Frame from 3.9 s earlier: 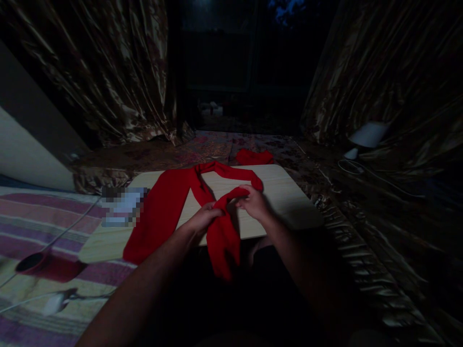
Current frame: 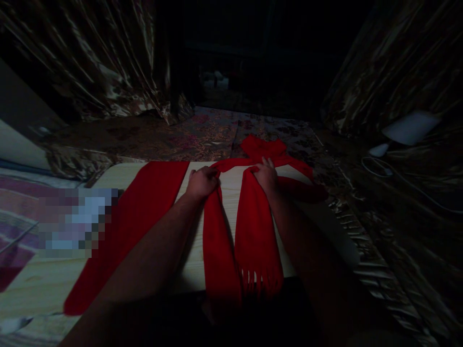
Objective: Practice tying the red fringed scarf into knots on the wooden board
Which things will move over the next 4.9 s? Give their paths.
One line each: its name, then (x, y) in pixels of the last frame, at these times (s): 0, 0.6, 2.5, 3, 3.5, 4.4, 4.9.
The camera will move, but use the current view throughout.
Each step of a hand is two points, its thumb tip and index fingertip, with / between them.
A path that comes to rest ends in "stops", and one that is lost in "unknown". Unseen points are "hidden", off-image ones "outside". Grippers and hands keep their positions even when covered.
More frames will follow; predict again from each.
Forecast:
red fringed scarf: (247, 167) (254, 161) (263, 170) (266, 171) (244, 201) (224, 192) (223, 180)
left hand: (215, 178)/(218, 173) (216, 181)/(217, 165) (208, 169)/(211, 164) (212, 186)/(208, 172) (213, 181)/(217, 173) (211, 183)/(216, 176) (213, 192)/(222, 184)
right hand: (255, 170)/(253, 167) (266, 193)/(265, 184) (319, 175)/(309, 176) unknown

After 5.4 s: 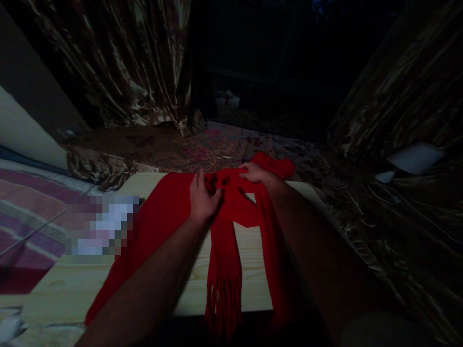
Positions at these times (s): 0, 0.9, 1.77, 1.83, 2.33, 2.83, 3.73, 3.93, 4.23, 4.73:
red fringed scarf: (237, 204) (245, 215) (249, 219) (249, 219) (248, 218) (252, 210) (247, 214) (247, 213) (248, 214) (248, 220)
left hand: (223, 188)/(214, 172) (228, 200)/(227, 180) (230, 201)/(224, 179) (230, 200)/(223, 178) (231, 200)/(221, 174) (231, 200)/(225, 179) (234, 208)/(238, 206) (232, 207)/(235, 196) (231, 209)/(236, 199) (234, 207)/(237, 209)
right hand: (238, 175)/(237, 171) (260, 192)/(254, 184) (282, 198)/(282, 197) (285, 200)/(283, 194) (262, 206)/(263, 199) unknown

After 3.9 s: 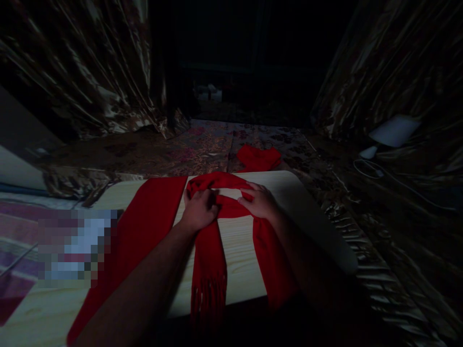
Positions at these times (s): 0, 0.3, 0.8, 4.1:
red fringed scarf: (231, 208) (233, 210) (232, 215) (232, 227)
left hand: (215, 205)/(218, 194) (214, 208)/(219, 196) (217, 205)/(221, 206) (190, 219)/(185, 215)
right hand: (240, 198)/(240, 189) (249, 196)/(256, 182) (243, 194)/(241, 180) (249, 197)/(243, 187)

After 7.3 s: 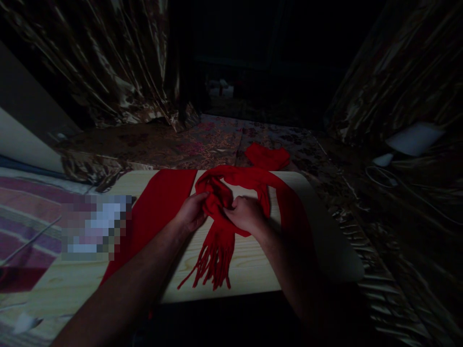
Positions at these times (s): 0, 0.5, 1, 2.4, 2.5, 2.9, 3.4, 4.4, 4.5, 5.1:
red fringed scarf: (226, 204) (222, 210) (226, 223) (234, 218) (230, 221) (236, 219) (256, 206) (247, 201) (247, 201) (230, 209)
left hand: (211, 195)/(216, 191) (220, 194)/(221, 201) (214, 190)/(215, 190) (220, 207)/(222, 195) (222, 210)/(223, 198) (219, 210)/(223, 199) (254, 236)/(253, 207) (244, 206)/(247, 206) (244, 207)/(247, 205) (204, 169)/(210, 162)
right hand: (219, 207)/(231, 209) (222, 211)/(215, 201) (221, 215)/(217, 214) (213, 264)/(208, 242) (225, 231)/(220, 224) (267, 197)/(270, 184) (303, 263)/(280, 250) (240, 197)/(240, 186) (241, 198)/(240, 185) (260, 188)/(259, 183)

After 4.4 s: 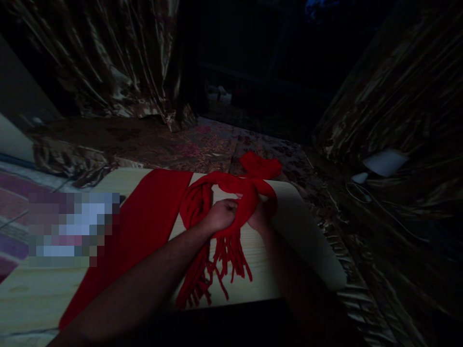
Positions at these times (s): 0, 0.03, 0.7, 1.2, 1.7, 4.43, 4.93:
red fringed scarf: (242, 207) (243, 207) (227, 215) (240, 220) (236, 218) (233, 215) (233, 215)
left hand: (241, 213)/(243, 212) (240, 213)/(244, 212) (206, 172)/(211, 166) (236, 208)/(236, 198) (216, 193)/(218, 189) unknown
right hand: (236, 203)/(236, 192) (237, 204)/(236, 191) (257, 196)/(255, 191) (260, 194)/(264, 185) (251, 205)/(250, 188) (268, 193)/(267, 195) (268, 193)/(266, 195)

